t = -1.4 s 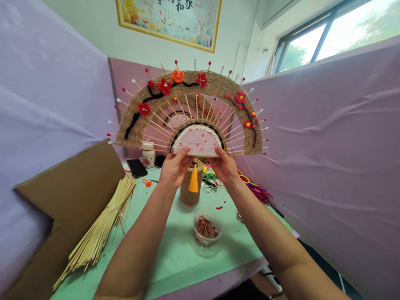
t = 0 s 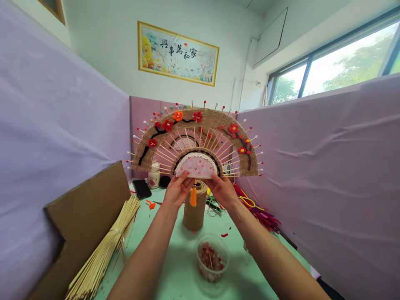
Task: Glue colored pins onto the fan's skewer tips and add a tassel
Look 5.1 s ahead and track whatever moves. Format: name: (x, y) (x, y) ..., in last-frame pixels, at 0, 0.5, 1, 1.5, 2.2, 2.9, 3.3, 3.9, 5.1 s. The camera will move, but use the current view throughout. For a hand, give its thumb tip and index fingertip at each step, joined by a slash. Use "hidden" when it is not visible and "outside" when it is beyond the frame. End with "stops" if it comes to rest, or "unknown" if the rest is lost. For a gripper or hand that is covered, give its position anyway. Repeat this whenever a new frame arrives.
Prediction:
twine fan with red flowers and orange tassel: (196, 144) (193, 148) (196, 151) (196, 155) (197, 155) (213, 111) (203, 112) (179, 139) (172, 147)
left hand: (188, 172)/(185, 170) (187, 172)/(183, 171) (192, 176)/(191, 173) (188, 172)/(190, 170) (189, 173)/(191, 172) (178, 168)/(180, 170) (163, 165)/(168, 174) (179, 169)/(175, 167) (179, 168)/(175, 165)
right hand: (212, 174)/(214, 170) (209, 175)/(210, 171) (212, 178)/(215, 175) (212, 180)/(214, 178) (209, 179)/(211, 177) (221, 134)/(224, 133) (212, 131)/(213, 130) (192, 161)/(195, 159) (223, 257)/(231, 263)

